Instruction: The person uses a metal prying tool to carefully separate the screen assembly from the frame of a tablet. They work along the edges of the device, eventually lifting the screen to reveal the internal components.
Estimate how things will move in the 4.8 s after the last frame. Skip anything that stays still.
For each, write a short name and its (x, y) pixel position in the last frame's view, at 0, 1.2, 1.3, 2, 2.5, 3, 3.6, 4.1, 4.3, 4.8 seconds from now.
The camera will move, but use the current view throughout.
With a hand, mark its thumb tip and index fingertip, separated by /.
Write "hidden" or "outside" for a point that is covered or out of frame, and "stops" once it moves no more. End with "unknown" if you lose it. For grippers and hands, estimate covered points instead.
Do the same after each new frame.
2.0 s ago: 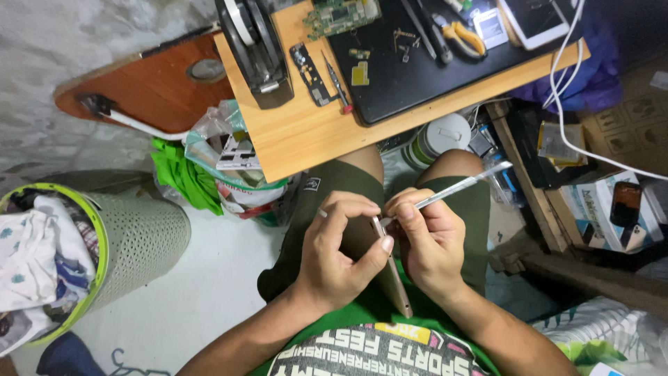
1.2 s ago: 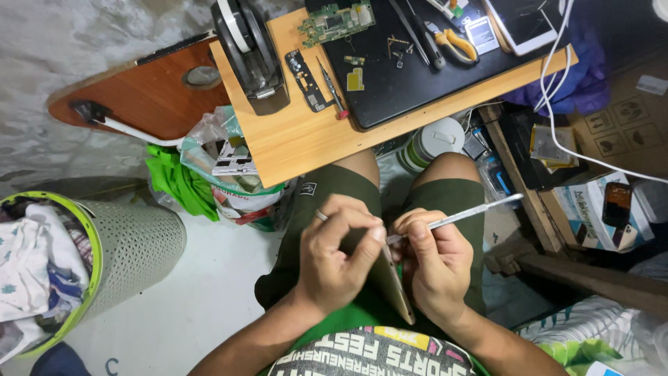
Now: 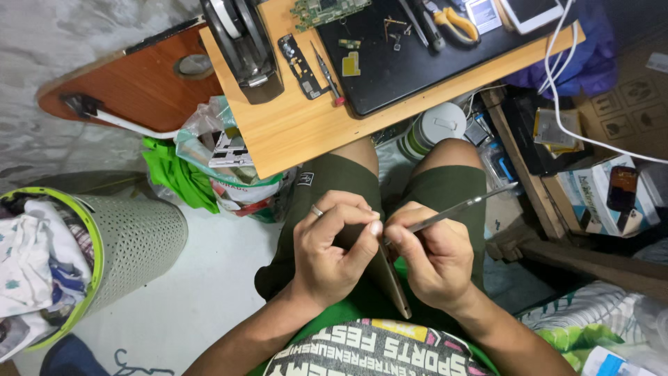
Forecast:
thin gold tablet: (389, 273) (392, 275) (390, 271) (391, 269) (393, 271) (403, 278) (401, 280) (398, 275) (392, 276) (383, 271)
metal prying tool: (449, 213) (355, 231) (422, 214) (456, 219) (457, 225) (451, 223) (444, 216) (458, 248) (459, 247) (453, 247)
left hand: (374, 222)/(369, 220) (369, 232)/(365, 217) (371, 225)/(363, 222) (371, 223)/(365, 221) (375, 226)/(369, 223) (389, 236)/(382, 233) (388, 237)/(380, 236) (379, 229)/(373, 227) (372, 228)/(366, 226) (364, 223)/(361, 219)
right hand: (395, 227)/(391, 232) (380, 259)/(390, 240) (401, 241)/(403, 237) (411, 235)/(405, 233) (408, 242)/(402, 240) (417, 242)/(406, 244) (410, 247)/(404, 249) (415, 254)/(408, 249) (418, 254)/(411, 247) (409, 258)/(401, 253)

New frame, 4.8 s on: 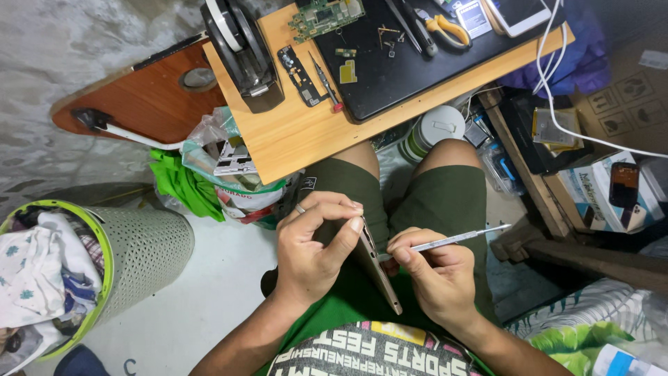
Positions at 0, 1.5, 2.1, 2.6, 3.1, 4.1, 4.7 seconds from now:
thin gold tablet: (376, 264) (384, 266) (378, 250) (370, 240) (365, 246) (371, 237) (364, 239)
metal prying tool: (445, 241) (444, 238) (434, 210) (441, 226) (446, 247) (431, 220) (425, 271)
left hand: (356, 218)/(353, 215) (373, 221)/(369, 218) (375, 224)/(356, 197) (361, 208)/(348, 188) (361, 213)/(343, 191) (365, 207)/(348, 189) (358, 209)/(345, 191)
right hand: (402, 254)/(395, 249) (404, 261)/(400, 264) (401, 237)/(398, 240) (404, 247)/(397, 246) (395, 261)/(390, 262) (392, 254)/(394, 252) (381, 260)/(388, 262)

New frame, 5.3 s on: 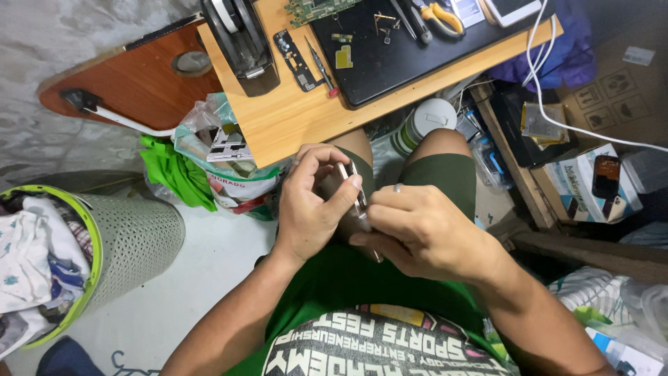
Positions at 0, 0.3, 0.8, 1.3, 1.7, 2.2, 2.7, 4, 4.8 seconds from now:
thin gold tablet: (358, 212) (358, 213) (356, 213) (356, 213) (359, 215) (363, 213) (340, 217) (373, 207) (367, 222)
metal prying tool: (364, 212) (358, 205) (457, 224) (448, 232) (441, 228) (384, 240) (335, 171) (411, 127) (416, 147)
left hand: (356, 180)/(345, 163) (357, 181)/(343, 163) (350, 181)/(334, 164) (352, 182)/(336, 165) (354, 179)/(342, 166) (357, 175)/(349, 168) (327, 141)/(329, 138) (362, 190)/(363, 173) (365, 198)/(370, 181)
right hand: (356, 245)/(382, 235) (363, 243)/(372, 236) (403, 236)/(400, 233) (390, 241)/(387, 243) (387, 241)/(385, 247) (370, 259)/(402, 262) (341, 230)/(359, 212) (376, 163)/(377, 168) (387, 182)/(390, 179)

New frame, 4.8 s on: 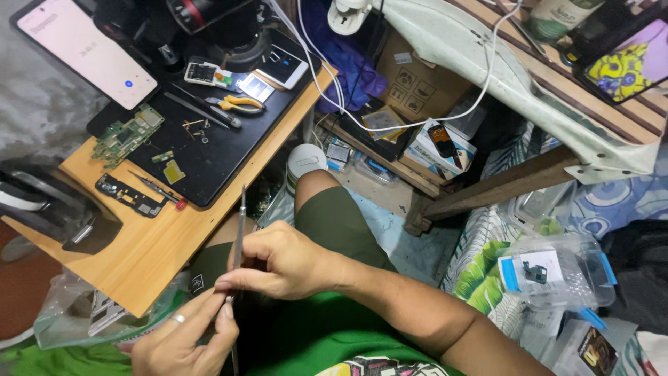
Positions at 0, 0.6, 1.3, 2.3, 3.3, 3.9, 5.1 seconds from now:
thin gold tablet: (233, 329) (232, 344) (219, 348) (232, 279) (233, 279) (192, 330) (222, 312)
metal prying tool: (239, 240) (240, 262) (227, 260) (276, 233) (270, 218) (183, 217) (170, 251)
left hand: (228, 303)/(223, 286) (219, 322)/(219, 305) (220, 326)/(215, 300) (194, 335)/(194, 309) (208, 342)/(200, 289) (159, 335)/(143, 307) (143, 304)/(129, 304)
right hand: (225, 287)/(232, 279) (225, 309)/(236, 298) (216, 309)/(226, 298) (263, 240)/(240, 232) (258, 236)/(238, 227) (182, 242)/(167, 233) (164, 263)/(152, 266)

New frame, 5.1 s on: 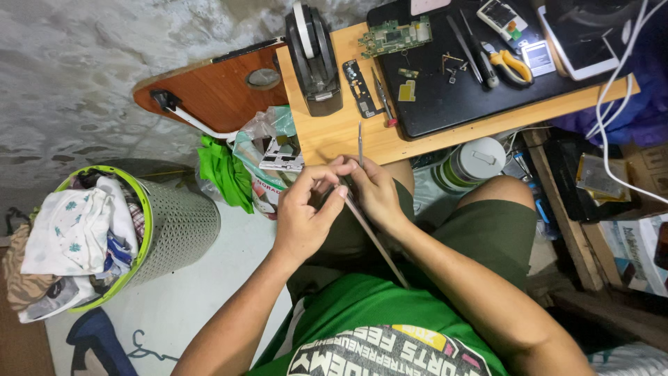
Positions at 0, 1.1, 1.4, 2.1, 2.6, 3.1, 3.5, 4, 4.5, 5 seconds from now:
thin gold tablet: (374, 237) (394, 243) (395, 243) (395, 246) (395, 245) (397, 245) (400, 241) (402, 245) (406, 242) (401, 238)
metal prying tool: (361, 159) (408, 184) (424, 192) (405, 188) (405, 189) (396, 173) (397, 187) (416, 184) (425, 190) (416, 182)
left hand: (344, 189)/(337, 181) (352, 197)/(344, 197) (355, 197)/(344, 195) (354, 198)/(345, 197) (355, 197)/(345, 196) (355, 196)/(349, 194) (358, 192)/(353, 192) (361, 193)/(354, 194) (365, 191)/(360, 189) (357, 190)/(357, 192)
right hand: (353, 165)/(341, 160) (415, 171)/(394, 175) (401, 203)/(393, 191) (382, 202)/(384, 191) (383, 205)/(382, 198) (379, 196)/(377, 189) (384, 205)/(383, 196) (392, 202)/(394, 192) (402, 205)/(404, 195) (390, 193)/(394, 183)

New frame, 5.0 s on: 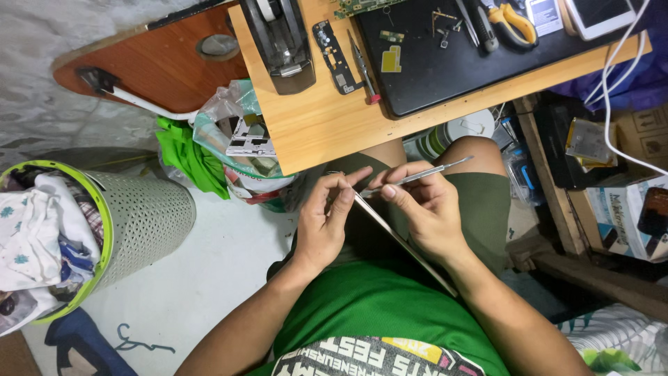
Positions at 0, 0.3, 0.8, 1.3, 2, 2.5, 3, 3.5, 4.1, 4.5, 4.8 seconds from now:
metal prying tool: (417, 175) (415, 178) (412, 172) (413, 176) (407, 171) (403, 164) (371, 183) (382, 165) (394, 160) stops
left hand: (350, 190)/(349, 190) (350, 190)/(349, 190) (352, 192)/(350, 191) (351, 190)/(348, 190) (353, 187)/(353, 186) (350, 190)/(352, 188) (346, 190)/(341, 183) (341, 199)/(342, 185) (352, 205)/(346, 183) (364, 209)/(350, 183) (360, 198)/(352, 183)
right hand: (388, 190)/(391, 178) (387, 194)/(391, 182) (389, 193)/(389, 185) (392, 201)/(391, 191) (390, 187)/(394, 171) (382, 184)/(388, 167) (364, 201)/(365, 189) (368, 193)/(371, 179) (373, 187)/(379, 177) (376, 184)/(385, 172) (379, 186)/(386, 174)

